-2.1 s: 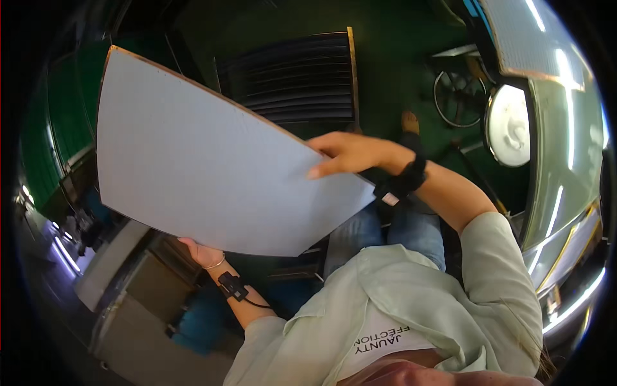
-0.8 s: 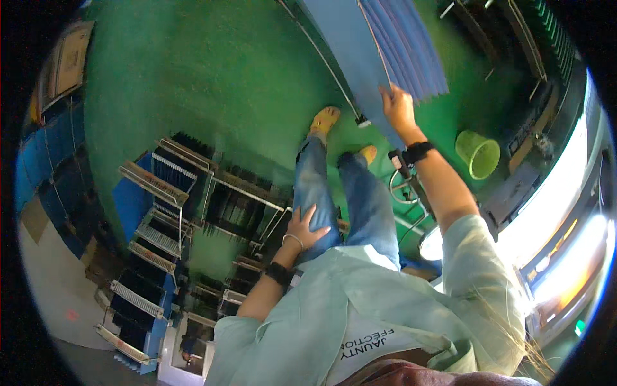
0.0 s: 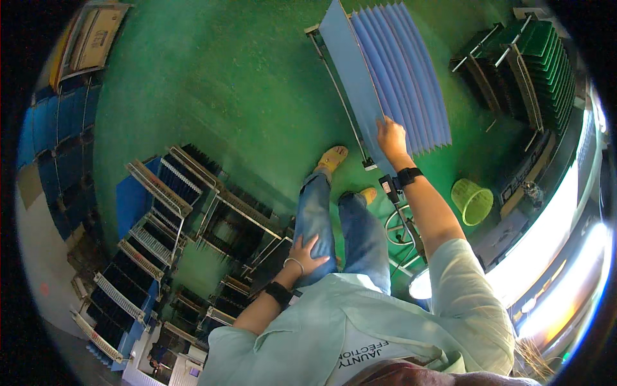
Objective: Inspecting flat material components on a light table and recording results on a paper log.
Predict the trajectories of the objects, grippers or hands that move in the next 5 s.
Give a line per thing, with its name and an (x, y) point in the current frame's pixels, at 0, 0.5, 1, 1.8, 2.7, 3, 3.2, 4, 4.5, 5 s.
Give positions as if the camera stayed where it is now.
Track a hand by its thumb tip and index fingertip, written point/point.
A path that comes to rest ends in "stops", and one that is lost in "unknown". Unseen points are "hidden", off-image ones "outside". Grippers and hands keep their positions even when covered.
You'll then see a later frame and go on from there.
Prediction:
pale blue copper-edged panel: (355, 82) (352, 81) (352, 79) (337, 75) hidden hidden hidden hidden hidden hidden
pale blue copper-edged panel: hidden hidden hidden (353, 80) (404, 101) (509, 209) (514, 264) (465, 346) (454, 354) (424, 347)
left hand: (327, 260)/(315, 234) (325, 260)/(314, 235) (325, 259)/(313, 234) (323, 263)/(314, 236) (317, 184)/(313, 177) (417, 157)/(426, 168) (461, 246)/(463, 239) (497, 305)/(483, 305) (502, 350)/(509, 337) (490, 297)/(481, 275)
right hand: (378, 122)/(380, 118) (376, 123)/(379, 118) (375, 120)/(377, 116) (365, 119)/(366, 117) (436, 185)/(442, 187) (500, 320)/(498, 315) (482, 339)/(480, 333) (416, 376)/(414, 370) (415, 349)/(420, 343) (393, 356)/(400, 349)

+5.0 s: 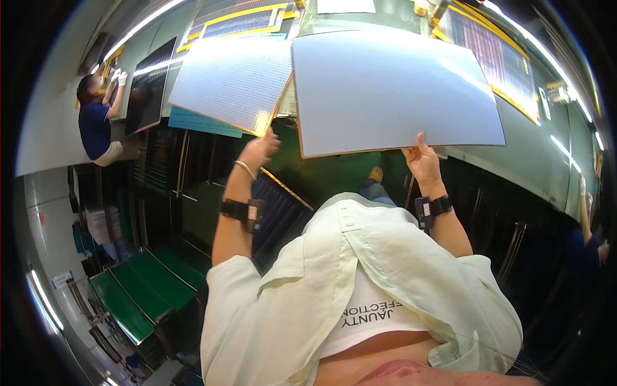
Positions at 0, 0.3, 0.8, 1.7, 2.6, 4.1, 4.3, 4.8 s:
pale blue copper-edged panel: (393, 92) (392, 91) (414, 104) (434, 108) (386, 102) (377, 109) stops
clear film with fine dot pattern: (234, 82) (234, 82) (234, 82) (234, 82) (234, 82) (234, 82) (224, 88) (203, 87)
left hand: (267, 128)/(274, 135) (306, 141)/(317, 143) (314, 123)/(321, 133) (317, 115)/(325, 130) (284, 104)/(281, 112) (239, 148)/(267, 146) (240, 148)/(269, 145) (222, 121)/(213, 119)
right hand: (422, 133)/(411, 126) (423, 130)/(413, 126) (419, 146)/(416, 137) (405, 163)/(396, 165) (373, 148)/(372, 154) (264, 144)/(257, 140) (262, 145)/(256, 142) (225, 91)/(227, 91)

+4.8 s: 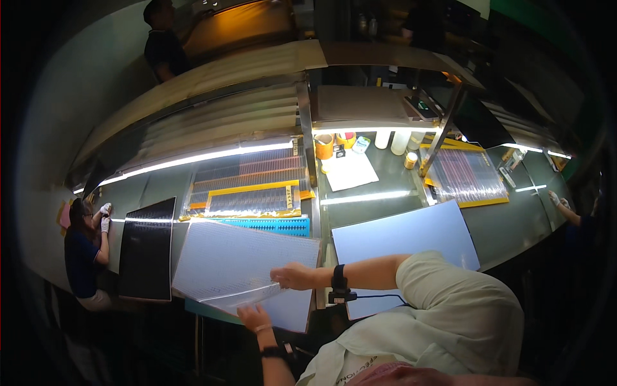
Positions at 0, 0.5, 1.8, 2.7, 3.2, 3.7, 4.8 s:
clear film with fine dot pattern: (236, 265) (190, 212) (319, 236) (400, 266) (399, 264) (398, 263) (394, 268)
left hand: (259, 301)/(247, 299) (270, 283)/(240, 278) (228, 263)/(237, 257) (316, 253)/(317, 255) (325, 233)/(324, 233) (317, 238)/(315, 240) (333, 245)/(322, 233)
right hand: (279, 279)/(279, 278) (202, 178)/(191, 175) (386, 262)/(381, 243) (476, 280)/(476, 281) (475, 274)/(478, 276) (476, 273)/(480, 274) (470, 264)/(471, 253)

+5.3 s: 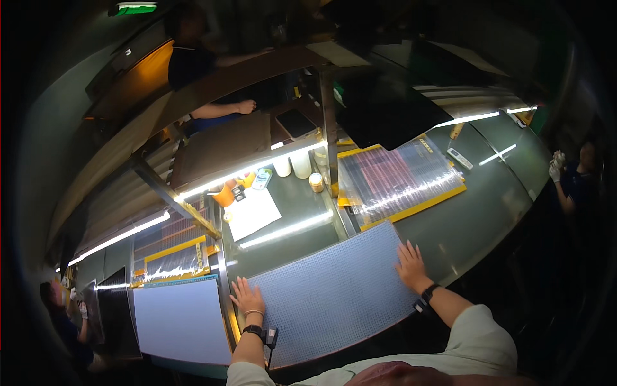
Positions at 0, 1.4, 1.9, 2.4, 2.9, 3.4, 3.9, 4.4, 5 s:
left hand: (257, 289)/(243, 279) (255, 291)/(243, 281) (255, 290)/(239, 281) (270, 365)/(260, 369) (268, 362)/(271, 360) (301, 357)/(308, 346) (310, 351)/(317, 345) (253, 366)/(263, 364) (242, 356)/(249, 356)
right hand: (397, 265)/(400, 249) (390, 237)/(394, 224) (408, 283)/(415, 262) (407, 322)/(412, 304) (363, 330)/(349, 324) (372, 280)/(366, 263) (315, 258)/(309, 243) (324, 304)/(322, 297) (272, 337)/(271, 333)

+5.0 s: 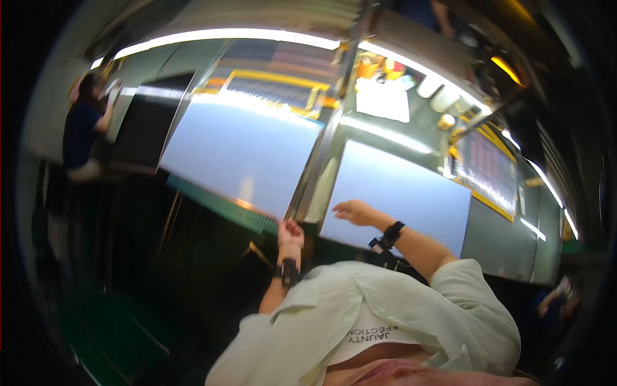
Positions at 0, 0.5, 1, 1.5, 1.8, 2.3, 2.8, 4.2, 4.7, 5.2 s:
pale blue copper-edged panel: (241, 154) (238, 149) (254, 166) (238, 166) (247, 164) stops
clear film with dark striped pattern: hidden hidden hidden (247, 173) (250, 167) (246, 165) (244, 164) (193, 132) (184, 95) (405, 170)
left hand: (276, 217)/(285, 221) (270, 215)/(278, 218) (286, 250)/(291, 254) (134, 251)/(165, 197) (202, 196)/(211, 181) (221, 195)/(227, 188) (220, 197)/(227, 189) (233, 173)/(217, 167) (233, 157)/(208, 147) (241, 147)/(279, 140)
right hand: (338, 215)/(334, 211) (313, 211)/(315, 210) (301, 176)/(296, 172) (308, 194)/(293, 181) (299, 211)/(282, 208) (288, 254)/(281, 241) (281, 244)/(274, 238) (230, 115)/(232, 115) (284, 55)/(276, 56) (481, 252)/(493, 235)

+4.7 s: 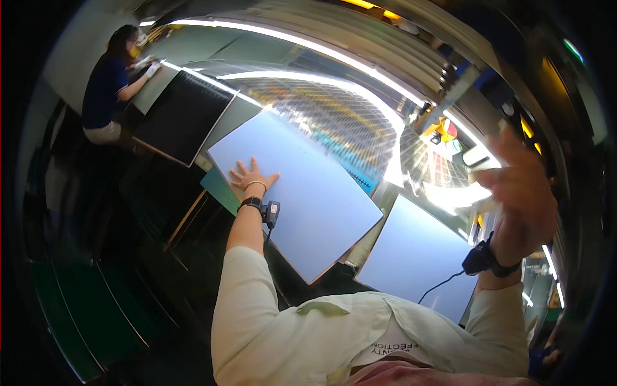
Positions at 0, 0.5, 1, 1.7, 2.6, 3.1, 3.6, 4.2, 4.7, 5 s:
clear film with dark striped pattern: (357, 130) (462, 241) (427, 272) (436, 273) (420, 266) (422, 267) (422, 269) (419, 268) (419, 277) (420, 276)
left hand: (278, 177)/(254, 158) (299, 172)/(339, 177) (337, 255)/(341, 254) (394, 194)/(389, 196) (382, 195)/(372, 192) (381, 200)/(387, 184) (378, 203)/(382, 185) (373, 205)/(380, 189) (374, 215)/(386, 198) (378, 210)/(388, 197)
right hand: (509, 181)/(502, 175) (512, 314)/(523, 303) (452, 326)/(451, 325) (450, 323)/(449, 326) (448, 326)/(449, 330) (451, 328)/(451, 331) (451, 329)/(450, 332) (450, 330)/(450, 333) (447, 337)/(447, 339) (447, 336)/(447, 339)

